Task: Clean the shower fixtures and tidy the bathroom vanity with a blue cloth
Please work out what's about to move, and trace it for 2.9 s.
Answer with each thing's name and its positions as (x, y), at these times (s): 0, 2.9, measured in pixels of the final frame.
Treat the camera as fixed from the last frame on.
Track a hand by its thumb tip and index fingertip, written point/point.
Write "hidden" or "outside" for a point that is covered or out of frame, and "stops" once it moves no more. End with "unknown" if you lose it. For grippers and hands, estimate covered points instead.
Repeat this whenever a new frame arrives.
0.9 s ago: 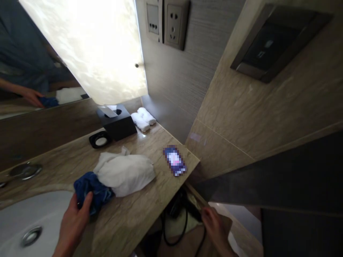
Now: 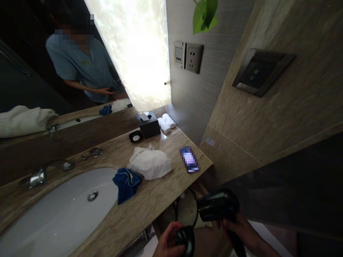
black hair dryer: (221, 206) (183, 249)
left hand: (182, 249)/(182, 229) outside/(184, 248)
right hand: (222, 219)/(219, 222) (190, 251)/(190, 211)

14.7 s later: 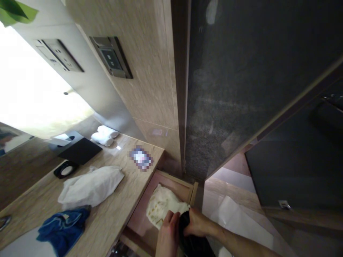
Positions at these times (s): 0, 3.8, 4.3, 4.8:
black hair dryer: (192, 237) hidden (158, 207) (161, 206)
cream drawstring bag: (163, 206) hidden (150, 202) (151, 200)

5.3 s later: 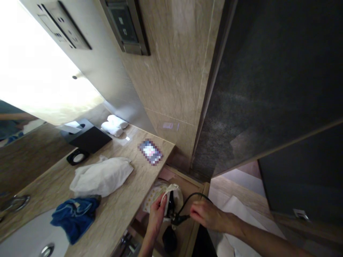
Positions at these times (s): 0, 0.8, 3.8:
left hand: (167, 195)/(169, 193) (173, 203)/(175, 199) (163, 198)/(165, 204)
right hand: (191, 214)/(191, 219) (166, 208)/(164, 212) (167, 237)/(164, 227)

